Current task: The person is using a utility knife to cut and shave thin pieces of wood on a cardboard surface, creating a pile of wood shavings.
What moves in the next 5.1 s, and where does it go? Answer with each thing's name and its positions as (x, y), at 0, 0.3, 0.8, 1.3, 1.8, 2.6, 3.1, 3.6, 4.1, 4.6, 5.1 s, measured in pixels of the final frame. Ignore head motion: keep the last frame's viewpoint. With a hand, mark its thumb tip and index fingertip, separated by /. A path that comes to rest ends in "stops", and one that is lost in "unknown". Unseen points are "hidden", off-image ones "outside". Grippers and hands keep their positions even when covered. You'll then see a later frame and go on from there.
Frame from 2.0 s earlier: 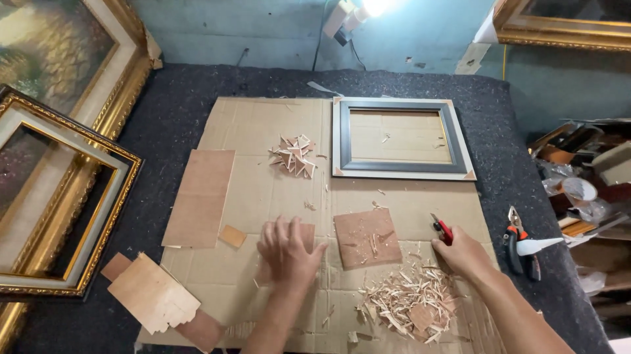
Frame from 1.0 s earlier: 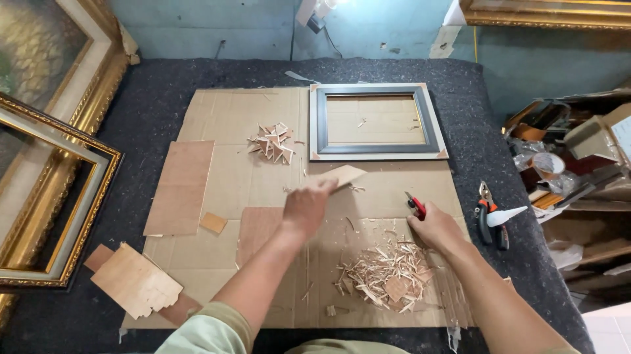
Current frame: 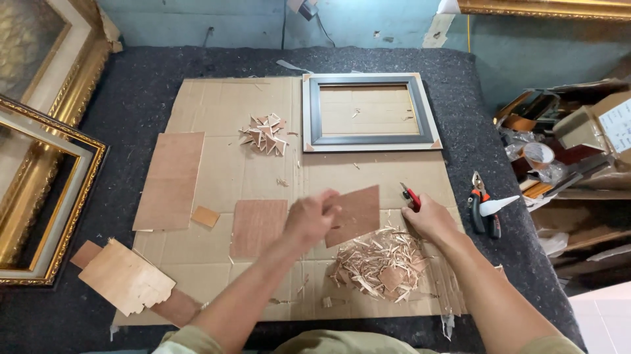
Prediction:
red utility knife: (411, 197) (412, 198) (409, 198) (410, 197) (350, 186) (319, 181) (330, 194) (347, 215) (361, 228) (372, 196) (363, 207)
square plywood backing board: (352, 215) (337, 194) stops
thin plywood workpiece: (259, 228) (259, 228) (256, 223) (324, 199) (319, 196) (304, 188) (311, 189) (321, 196) (326, 199) (329, 209) (327, 225)
left hand: (337, 216)/(344, 204) (314, 187)/(301, 164) (276, 248)/(235, 215) (327, 233)/(316, 194) (328, 226)/(316, 200) (324, 224)/(314, 202) (328, 221)/(315, 200) (329, 223)/(316, 200) (330, 224)/(314, 198) (322, 193)/(319, 189) (335, 193)/(329, 196)
right hand: (401, 211)/(410, 209) (400, 212)/(410, 210) (400, 211)/(409, 209) (398, 212)/(408, 210) (343, 200)/(347, 205) (317, 197)/(328, 198) (326, 210)/(336, 214) (347, 226)/(360, 235) (360, 233)/(367, 244) (348, 208)/(357, 204) (347, 213)/(354, 215)

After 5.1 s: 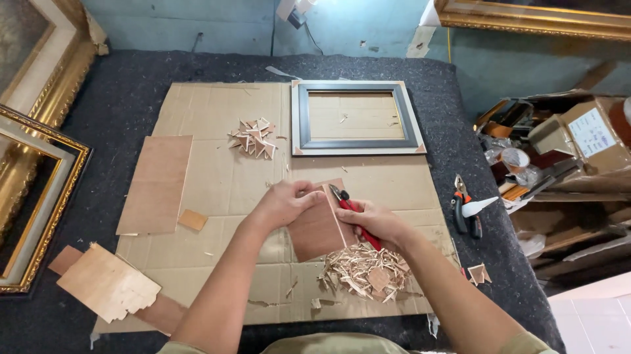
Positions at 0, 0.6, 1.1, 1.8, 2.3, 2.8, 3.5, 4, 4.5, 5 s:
red utility knife: (351, 208) (405, 187) (363, 206) (332, 198) (323, 207) (329, 201) (339, 201) (322, 186) (303, 187) (315, 201)
thin plywood workpiece: (317, 225) (308, 200) (321, 201) (307, 208) (307, 204) (308, 205) (308, 202) (304, 201) (298, 197) (303, 199)
left hand: (324, 194)/(318, 198) (293, 197)/(294, 185) (320, 196)/(308, 181) (295, 211)/(302, 201) (296, 205)/(302, 199) (295, 206)/(303, 201) (304, 209)/(278, 183) (308, 225)/(299, 200) (309, 226)/(294, 205) (310, 227)/(292, 207)
right hand: (336, 215)/(342, 217) (387, 194)/(397, 199) (341, 205)/(349, 206) (328, 202)/(335, 216) (317, 211)/(325, 224) (324, 210)/(332, 225) (337, 207)/(344, 218) (318, 192)/(325, 200) (305, 205)/(311, 204) (313, 233)/(321, 217)

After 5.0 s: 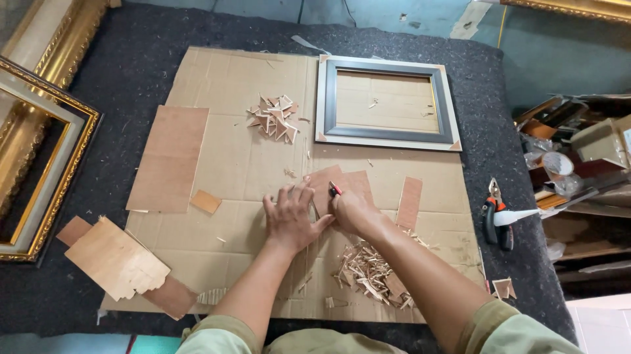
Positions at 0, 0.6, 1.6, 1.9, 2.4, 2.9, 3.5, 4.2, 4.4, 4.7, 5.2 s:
red utility knife: (334, 190) (349, 220) (370, 194) (374, 200) (386, 195) (428, 197) (395, 200) (335, 175) (333, 173) (332, 173) (342, 189)
thin plywood workpiece: (324, 189) (330, 194) (331, 191) (342, 183) (356, 186) (327, 181) (334, 193) (326, 186) stops
left hand: (329, 219)/(312, 196) (329, 219)/(313, 196) (327, 209)/(306, 193) (329, 184)/(335, 185) (352, 208)/(349, 194) (328, 202)/(314, 186) (337, 218)/(318, 188) (334, 218)/(327, 195) (337, 217)/(327, 196) stops
right hand: (329, 222)/(339, 207) (341, 230)/(349, 241) (352, 203)/(356, 209) (358, 200)/(365, 208) (362, 205)/(374, 212) (405, 210)/(410, 214) (382, 205)/(378, 205) (336, 178)/(335, 188) (334, 178)/(337, 188) (332, 175)/(338, 189) (333, 195)/(346, 211)

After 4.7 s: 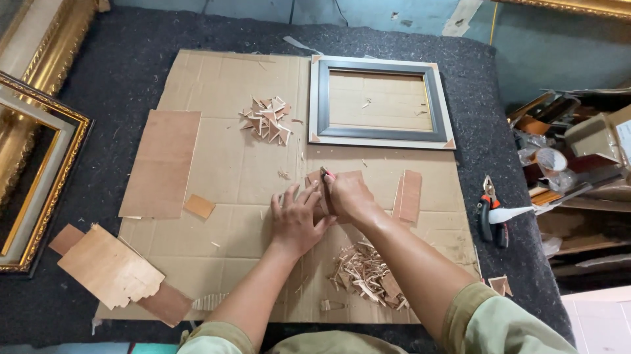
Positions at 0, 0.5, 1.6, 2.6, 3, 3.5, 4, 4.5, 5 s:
red utility knife: (326, 176) (336, 192) (364, 200) (391, 216) (419, 234) (433, 247) (375, 207) (343, 190) (337, 191)
thin plywood workpiece: (317, 188) (321, 190) (327, 194) (368, 205) (370, 216) (348, 214) (333, 189) (328, 200) (327, 200)
narrow plywood sliver: hidden hidden hidden hidden (394, 217) (393, 250) stops
left hand: (332, 219)/(320, 198) (329, 217)/(319, 202) (338, 215)/(325, 201) (364, 224)/(361, 219) (373, 238)/(368, 218) (352, 234)/(341, 213) (336, 206)/(330, 181) (328, 202)/(322, 200) (329, 202)/(321, 201)
right hand: (326, 178)/(333, 191) (327, 198)/(341, 213) (345, 214)/(350, 219) (364, 231)/(371, 231) (395, 253)/(401, 253) (418, 251)/(416, 269) (367, 211)/(367, 229) (333, 192)/(340, 206) (327, 196)/(337, 212)

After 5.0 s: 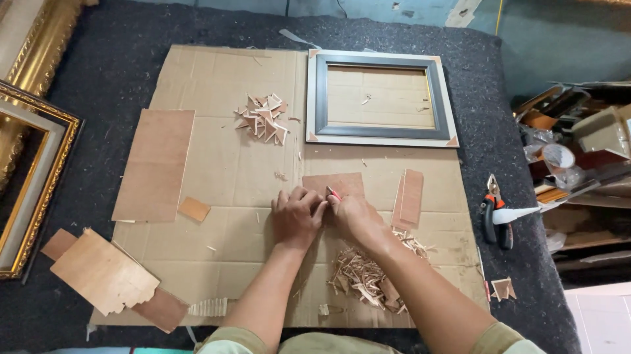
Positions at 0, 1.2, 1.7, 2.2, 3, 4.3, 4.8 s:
red utility knife: (333, 194) (366, 203) (407, 173) (370, 213) (332, 201) (370, 207) (370, 219)
thin plywood workpiece: (323, 203) (338, 216) (328, 218) (333, 200) (323, 203) (345, 210) (342, 226)
left hand: (325, 205)/(317, 203) (343, 226)/(354, 214) (328, 227)/(332, 210) (332, 214)/(325, 195) (323, 212)/(318, 206) (350, 218)/(355, 212) (336, 215)/(347, 208)
right hand: (323, 200)/(333, 215) (345, 218)/(356, 212) (395, 181)/(393, 170) (355, 222)/(355, 227) (326, 207)/(337, 218) (352, 218)/(357, 206) (345, 222)/(347, 224)

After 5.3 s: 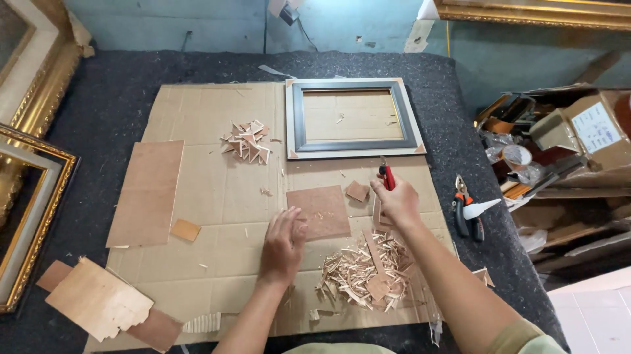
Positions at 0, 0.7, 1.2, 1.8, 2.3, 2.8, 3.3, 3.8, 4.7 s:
red utility knife: (387, 176) (410, 196) (363, 198) (358, 187) (348, 205) (322, 204) (317, 205) (332, 224) (353, 214)
plywood strip: (385, 212) (390, 195) (354, 198) (319, 206) (309, 210) (312, 215) (310, 213) (317, 210) (331, 227)
left hand: (304, 225)/(301, 212) (309, 227)/(302, 210) (305, 224)/(296, 206) (315, 231)/(291, 201) (305, 227)/(297, 210) (309, 220)/(308, 214) (309, 219)/(305, 218) (310, 220)/(307, 221) (325, 235)/(329, 225)
right hand: (374, 179)/(380, 176) (388, 210)/(406, 204) (349, 218)/(359, 204) (339, 204)/(342, 193) (339, 207)/(343, 213) (312, 209)/(320, 220) (312, 209)/(324, 224) (323, 230)/(333, 247) (331, 228)/(339, 223)

